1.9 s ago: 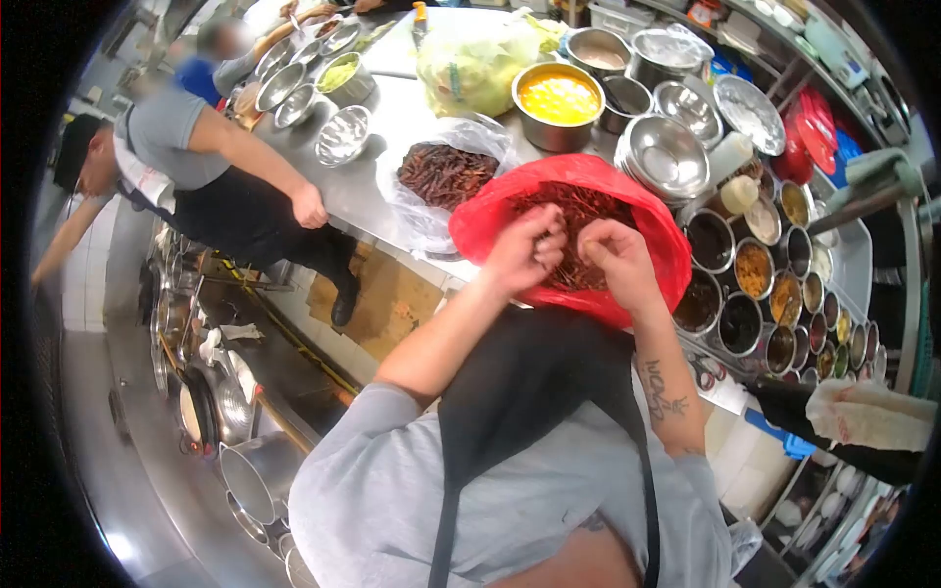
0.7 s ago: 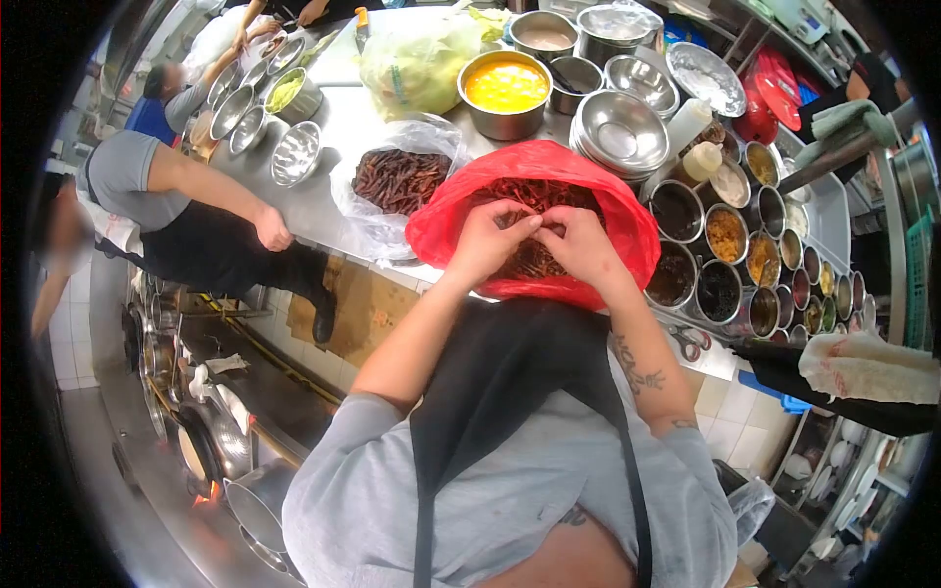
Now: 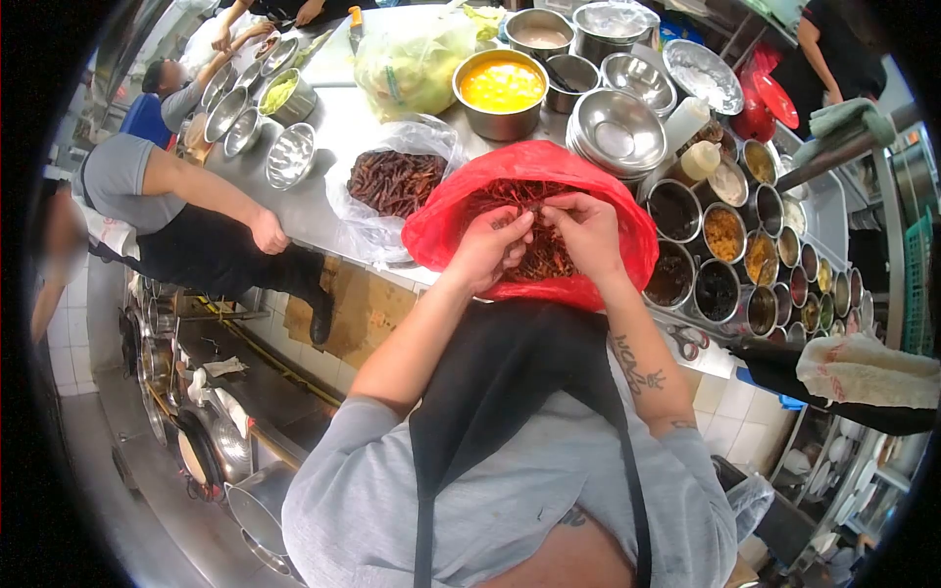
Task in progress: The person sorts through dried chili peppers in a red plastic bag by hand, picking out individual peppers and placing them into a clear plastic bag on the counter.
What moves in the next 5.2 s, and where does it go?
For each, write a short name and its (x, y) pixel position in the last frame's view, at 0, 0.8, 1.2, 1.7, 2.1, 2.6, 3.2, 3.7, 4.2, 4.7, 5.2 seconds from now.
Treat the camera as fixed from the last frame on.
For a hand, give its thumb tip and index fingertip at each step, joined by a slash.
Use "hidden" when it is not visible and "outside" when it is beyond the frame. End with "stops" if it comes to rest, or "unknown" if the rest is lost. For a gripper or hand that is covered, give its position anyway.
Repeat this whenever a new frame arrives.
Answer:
handful of dried chili peppers: (516, 228) (476, 202) (489, 208) (504, 220) (512, 218) (493, 210) (506, 218) (497, 214) (500, 228) stops
left hand: (527, 216)/(526, 223) (500, 195)/(495, 204) (512, 205)/(509, 207) (501, 189)/(506, 203) (535, 221)/(530, 225) (519, 208)/(513, 215) (528, 219)/(529, 216) (521, 208)/(522, 207) (518, 215)/(522, 229) (506, 218)/(508, 235) (496, 203)/(500, 218)
right hand: (547, 209)/(545, 206) (532, 226)/(536, 222) (531, 222)/(532, 219) (529, 223)/(525, 222) (537, 211)/(533, 209) (539, 234)/(541, 229) (532, 212)/(530, 213) (536, 228)/(535, 224) (532, 242)/(533, 241) (538, 215)/(537, 212) (532, 245)/(533, 197)

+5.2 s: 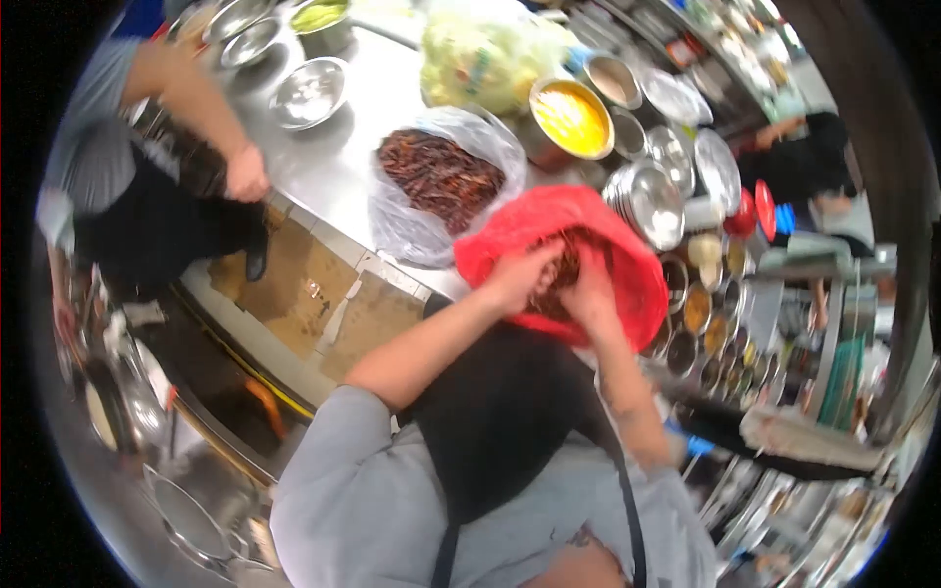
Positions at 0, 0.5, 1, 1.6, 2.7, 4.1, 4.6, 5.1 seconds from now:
handful of dried chili peppers: (550, 272) (520, 253) (544, 251) (548, 234) (546, 258) (481, 177) hidden hidden
left hand: (557, 243)/(554, 257) (530, 225)/(531, 236) (559, 263)/(555, 257) (571, 252)/(567, 250) (548, 273)/(552, 258) (500, 197)/(496, 191) (485, 186)/(495, 153) (582, 287)/(584, 275)
right hand: (562, 285)/(577, 242) (608, 269)/(621, 264) (559, 275)/(566, 265) (570, 261)/(566, 253) (561, 269)/(563, 261) (608, 259)/(607, 250) (600, 238)/(601, 231) (584, 244)/(596, 231)

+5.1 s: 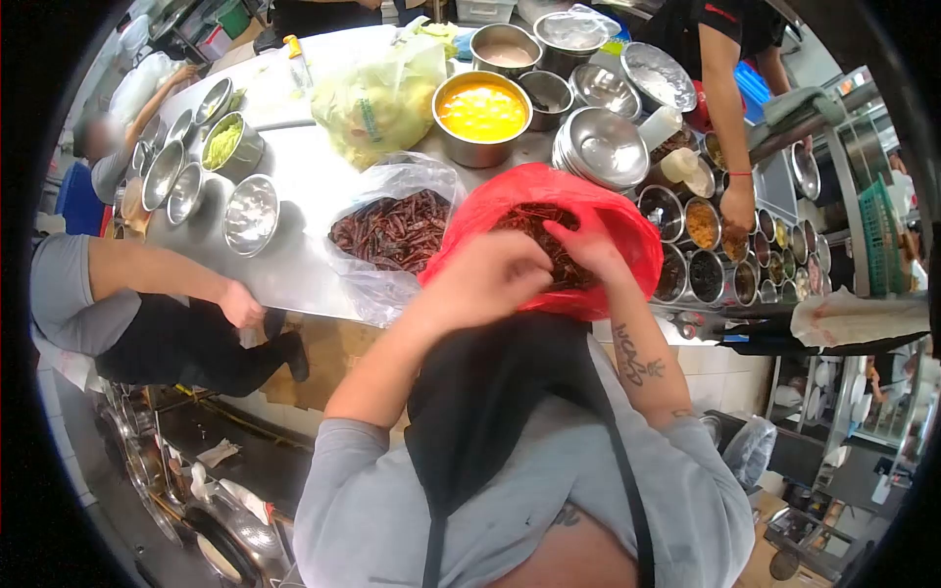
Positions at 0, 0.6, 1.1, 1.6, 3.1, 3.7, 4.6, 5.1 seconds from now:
handful of dried chili peppers: hidden hidden hidden (518, 239) (515, 241) (503, 245) (503, 237) (499, 255)
left hand: (543, 283)/(542, 269) (545, 297)/(534, 219) (525, 256)/(518, 204) (540, 245)/(533, 227) (533, 234)/(541, 242) (516, 228)/(517, 233) (524, 235)/(526, 234) (510, 225)/(509, 229)
right hand: (549, 224)/(556, 203) (553, 250)/(562, 236) (574, 216)/(570, 207) (564, 232)/(561, 213) (552, 260)/(551, 257) (560, 243)/(565, 241) (560, 240)/(555, 236) (558, 256)/(558, 239)

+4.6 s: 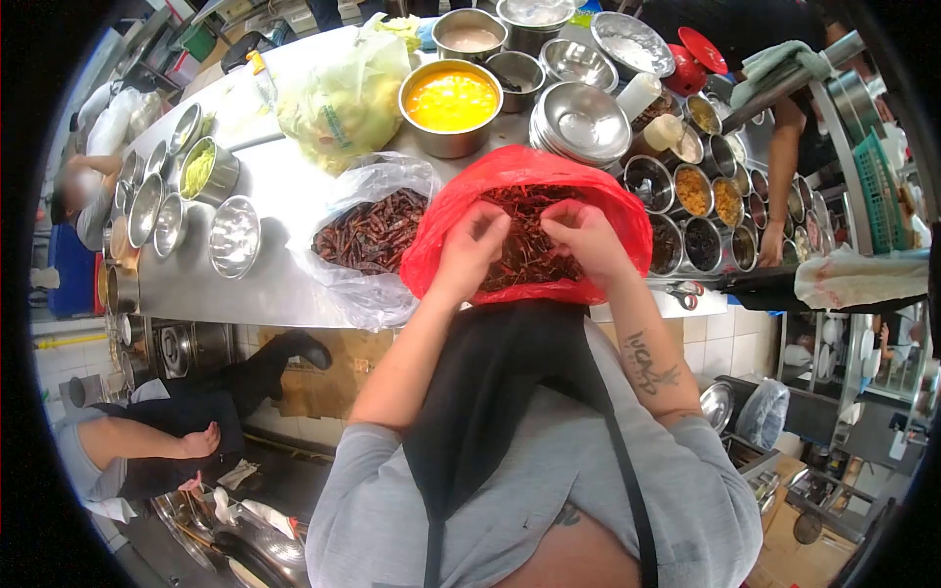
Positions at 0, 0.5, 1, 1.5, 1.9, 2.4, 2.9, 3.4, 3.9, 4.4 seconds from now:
red plastic bag of dried chilies: (526, 225) (526, 225) (526, 225) (526, 225) (526, 225) (523, 235) (532, 241) (548, 241) stops
handful of dried chili peppers: (484, 228) (482, 247) (502, 252) (511, 252) (519, 267) (514, 250) (509, 235) (505, 221) (542, 233) (563, 231)
left hand: (505, 224)/(507, 222) (489, 214)/(489, 219) (509, 224)/(514, 227) (537, 254)/(533, 249) (541, 272)/(536, 266) (474, 224)/(469, 213) (515, 251)/(513, 229) (525, 227)/(512, 218) (568, 227)/(562, 223) (567, 210)/(572, 220)
right hand: (543, 224)/(539, 221) (545, 240)/(542, 223) (540, 229)/(536, 222) (535, 242)/(542, 207) (540, 251)/(543, 229) (530, 271)/(563, 206) (565, 264)/(574, 229) (587, 226)/(587, 206) (579, 243)/(581, 222) (581, 236)/(576, 239)

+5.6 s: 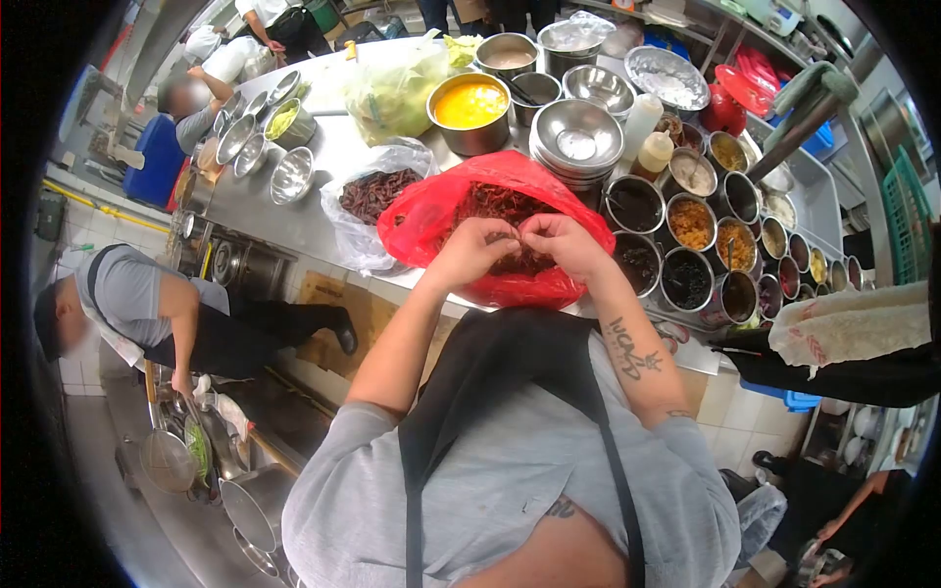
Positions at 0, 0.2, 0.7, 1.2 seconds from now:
handful of dried chili peppers: (501, 240) (499, 232) (501, 226) (471, 242)
left hand: (516, 246)/(518, 248) (514, 238)/(516, 243) (517, 230)/(519, 230) (463, 210)/(477, 202)
right hand: (524, 237)/(521, 238) (527, 230)/(522, 229) (530, 209)/(528, 214) (535, 247)/(539, 239)

